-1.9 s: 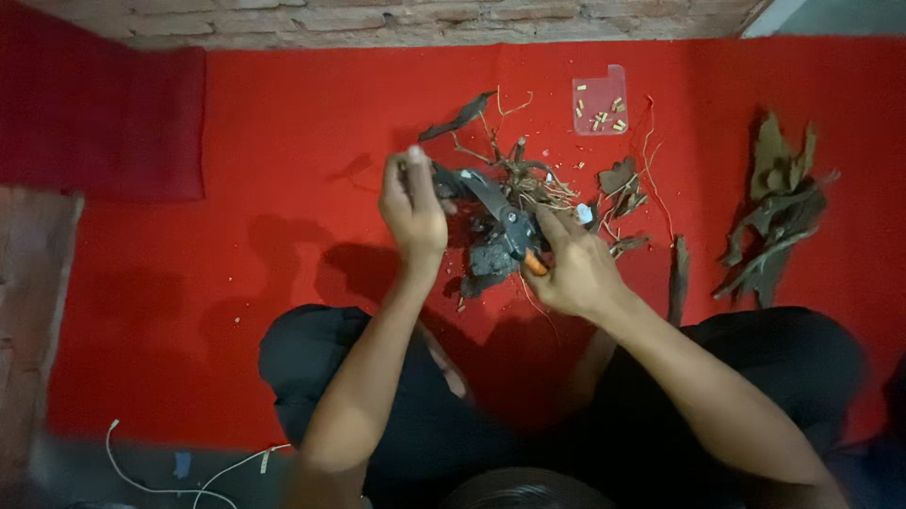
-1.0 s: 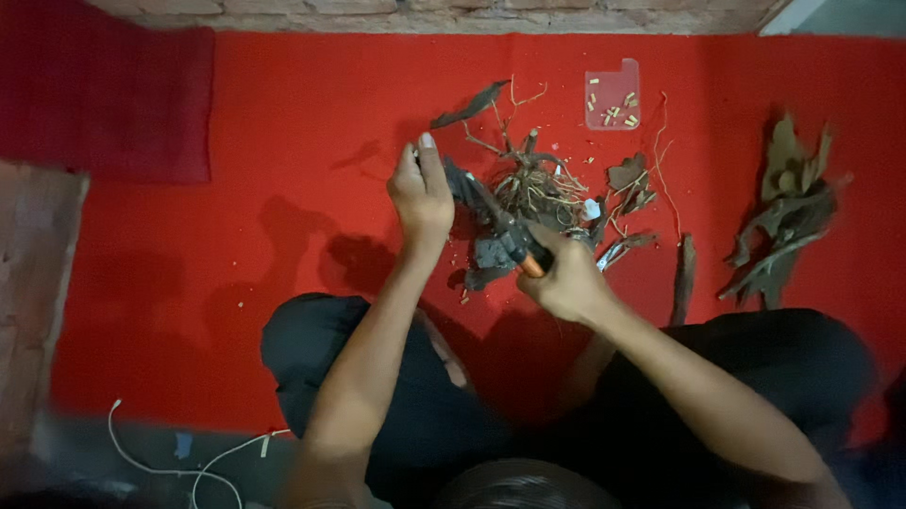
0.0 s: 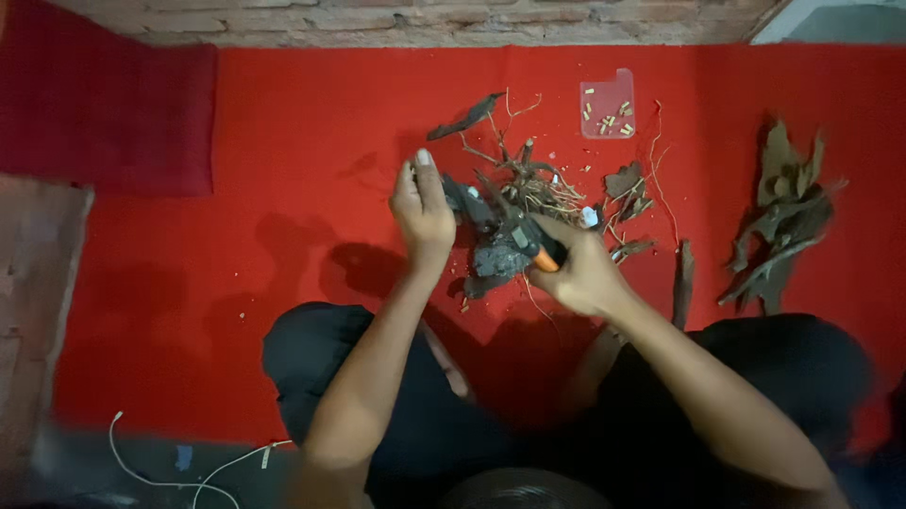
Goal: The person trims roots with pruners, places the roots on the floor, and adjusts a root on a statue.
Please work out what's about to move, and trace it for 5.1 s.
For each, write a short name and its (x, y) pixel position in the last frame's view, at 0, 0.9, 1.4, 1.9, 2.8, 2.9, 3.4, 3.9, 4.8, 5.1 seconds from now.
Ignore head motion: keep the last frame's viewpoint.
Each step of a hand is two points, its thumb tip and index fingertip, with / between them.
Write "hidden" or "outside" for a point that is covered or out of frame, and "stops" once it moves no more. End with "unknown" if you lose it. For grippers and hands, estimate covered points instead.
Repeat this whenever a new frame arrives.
orange and black pruning shears: (525, 235) (511, 245) (516, 244) (511, 245) (523, 235) (515, 239) (515, 247) (516, 244) (508, 249) (522, 243)
dark piece of root wood: (462, 199) (446, 197) (445, 196) (441, 196) (447, 200) (443, 199) (445, 198) (451, 203) (448, 197) (466, 211)
left hand: (423, 163)/(438, 187) (406, 159)/(424, 184) (396, 156)/(419, 178) (397, 157)/(417, 183) (396, 161)/(418, 185) (392, 155)/(415, 182) (400, 151)/(421, 177) (406, 152)/(425, 179) (412, 160)/(431, 186) (428, 165)/(444, 194)
right hand: (532, 278)/(521, 237) (519, 284)/(525, 226) (523, 283)/(519, 231) (523, 282)/(529, 218) (522, 273)/(525, 219) (522, 282)/(519, 219) (513, 285)/(507, 228) (512, 286)/(504, 239) (507, 290)/(512, 237) (516, 285)/(512, 271)

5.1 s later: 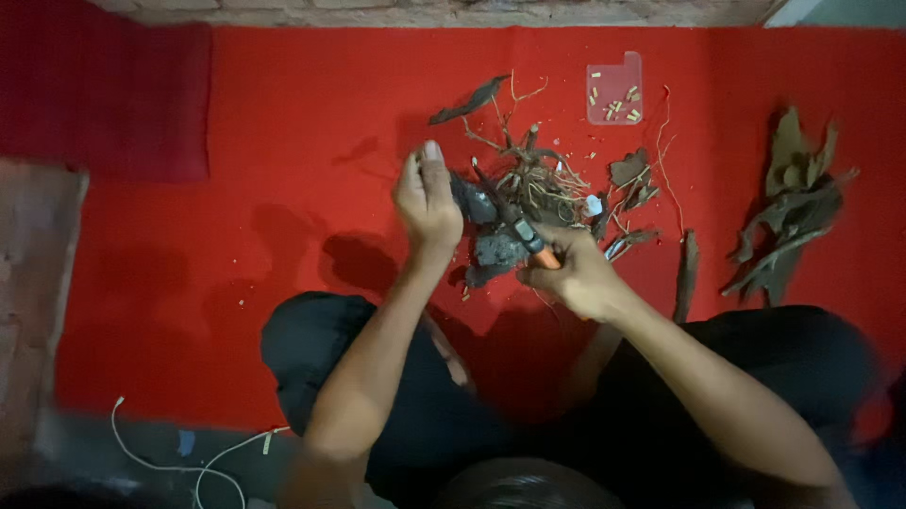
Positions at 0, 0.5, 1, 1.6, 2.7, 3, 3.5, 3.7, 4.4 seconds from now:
dark piece of root wood: (469, 199) (438, 184) (433, 181) (440, 184) stops
left hand: (429, 151)/(446, 182) (392, 140)/(417, 169) (380, 142)/(407, 167) (393, 143)/(416, 174) (397, 149)/(423, 175) (398, 146)/(422, 176) (392, 150)/(420, 174) stops
right hand: (519, 276)/(515, 262) (522, 277)/(520, 211) (524, 264)/(526, 202) (514, 277)/(519, 208) (517, 279)/(514, 213) (516, 280)/(513, 223) (514, 286)/(515, 217) (517, 280)/(524, 220) (516, 271)/(515, 206)

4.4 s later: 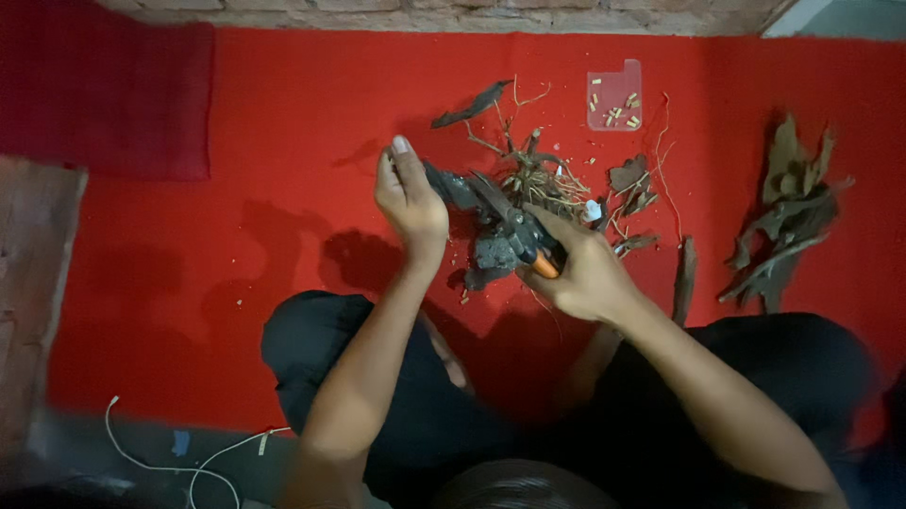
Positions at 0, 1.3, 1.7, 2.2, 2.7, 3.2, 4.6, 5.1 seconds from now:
orange and black pruning shears: (524, 235) (523, 232) (521, 238) (527, 242) (525, 238) (524, 242) (526, 240) (549, 220)
dark piece of root wood: (450, 188) (450, 188) (449, 191) (456, 194) (451, 193) (456, 194) (455, 200) (469, 189)
left hand: (398, 148)/(423, 171) (405, 149)/(429, 178) (407, 152)/(431, 178) (410, 157)/(433, 182) (409, 151)/(430, 176) (415, 153)/(437, 181) (424, 145)/(439, 178) (427, 147)/(466, 171)
right hand: (518, 274)/(518, 209) (525, 277)/(525, 208) (521, 281)/(523, 209) (532, 286)/(518, 258) (523, 277)/(523, 214) (517, 281)/(510, 221) (527, 276)/(521, 212) (525, 252)/(532, 215)

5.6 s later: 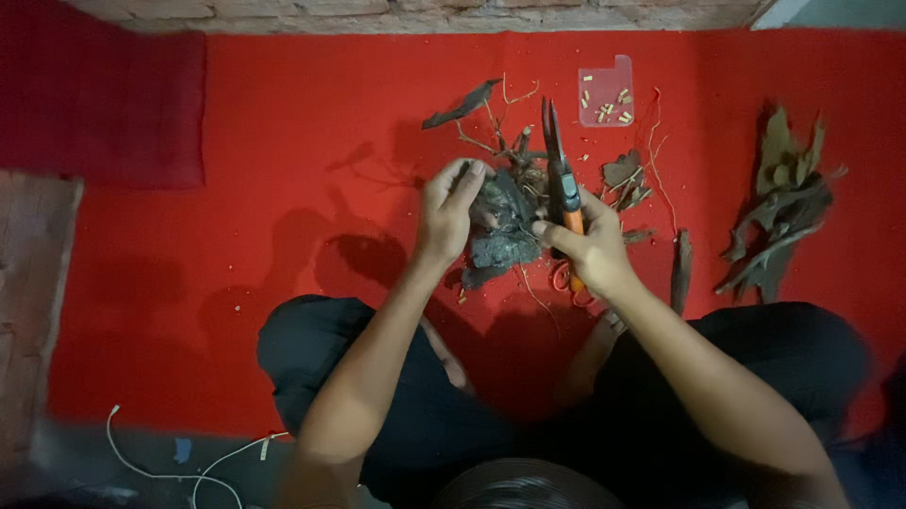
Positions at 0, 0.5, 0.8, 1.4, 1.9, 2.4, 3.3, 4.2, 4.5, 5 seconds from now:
orange and black pruning shears: (566, 195) (570, 192) (570, 191) (554, 204) (560, 202) (567, 195) (577, 187) (584, 176) (617, 153) (636, 152)
dark piece of root wood: (493, 198) (496, 196) (498, 195) (496, 206) (494, 204) (493, 192) (506, 176) (519, 176) (492, 139) (520, 125)
left hand: (477, 165)/(489, 176) (481, 164)/(487, 179) (486, 163)/(486, 187) (497, 161)/(466, 203) (484, 157)/(470, 200) (472, 161)/(474, 190) (497, 177)/(477, 170) (492, 163)/(485, 175) (462, 140)/(453, 151) (493, 127)/(485, 125)
right hand: (530, 231)/(541, 207) (533, 227)/(543, 206) (536, 230)/(544, 215) (529, 235)/(530, 219) (534, 231)/(531, 216) (545, 226)/(539, 212) (548, 227)/(550, 204) (541, 216)/(553, 176) (573, 188)/(590, 141) (590, 184)/(608, 139)

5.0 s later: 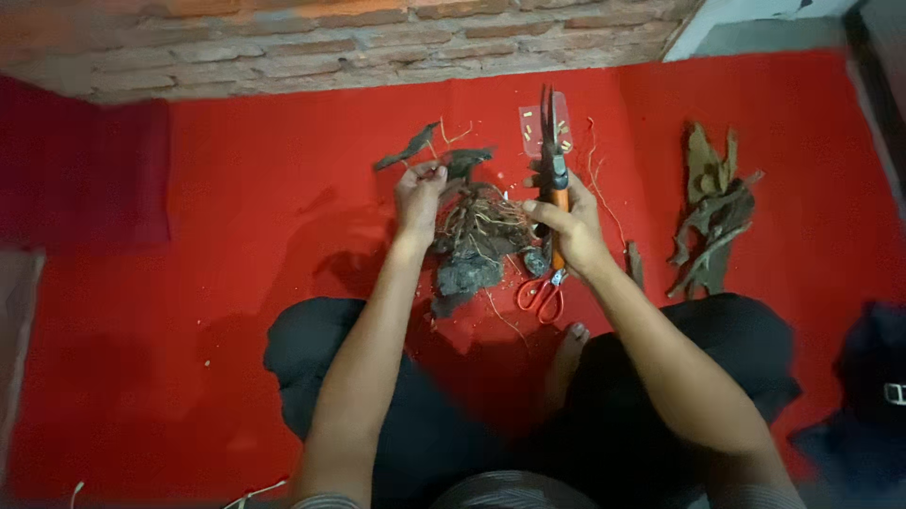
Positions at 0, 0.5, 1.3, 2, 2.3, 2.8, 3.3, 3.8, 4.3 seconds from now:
orange and black pruning shears: (555, 177) (558, 176) (553, 178) (554, 179) (552, 181) (549, 182) (544, 183) (512, 198) (509, 197)
left hand: (440, 165)/(433, 164) (436, 162)/(431, 154) (445, 155)/(438, 147) (457, 154)/(449, 147) (460, 153)/(437, 144) (458, 154)/(439, 146) (462, 157)/(450, 147) (469, 170)/(457, 149) (476, 171)/(466, 153)
right hand: (520, 207)/(531, 167) (526, 208)/(534, 169) (523, 210)/(530, 168) (520, 212)/(530, 169) (519, 213)/(529, 170) (521, 214)/(528, 178) (524, 219)/(537, 171) (520, 230)/(526, 169) (518, 231)/(525, 172)

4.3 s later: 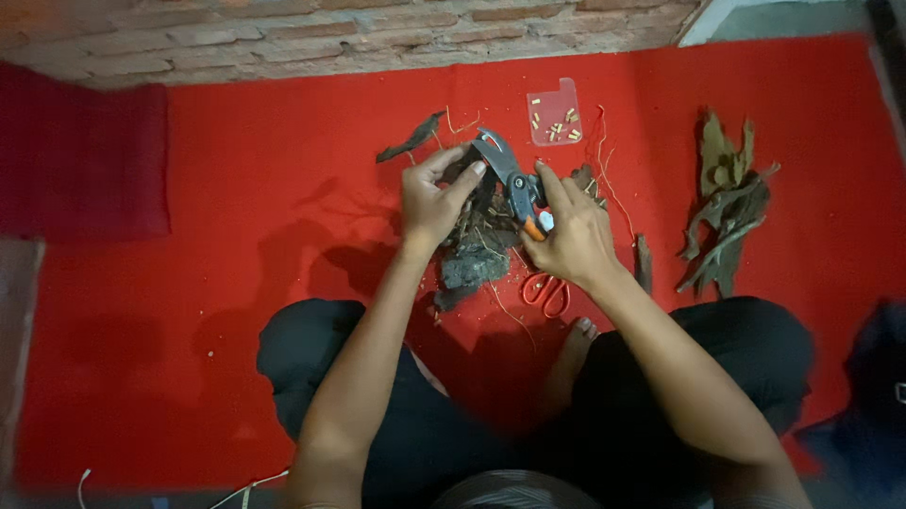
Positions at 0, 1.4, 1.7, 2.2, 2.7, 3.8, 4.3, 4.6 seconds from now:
orange and black pruning shears: (520, 192) (504, 209) (501, 213) (499, 219) (497, 222) (498, 220) (498, 222) (519, 211)
dark piece of root wood: (471, 167) (454, 173) (451, 182) (449, 176) (445, 184) (439, 184) (440, 189) (445, 176)
left hand: (486, 165)/(475, 145) (450, 174)/(450, 165) (460, 179)/(453, 170) (445, 179)/(444, 166) (450, 182)/(447, 173) (441, 182)/(444, 169) stops
right hand: (528, 228)/(536, 166) (494, 252)/(512, 179) (490, 253)/(504, 184) (492, 262)/(492, 199) (488, 265)/(496, 198) (489, 261)/(497, 184) (494, 265)/(495, 201) (499, 260)/(501, 236)

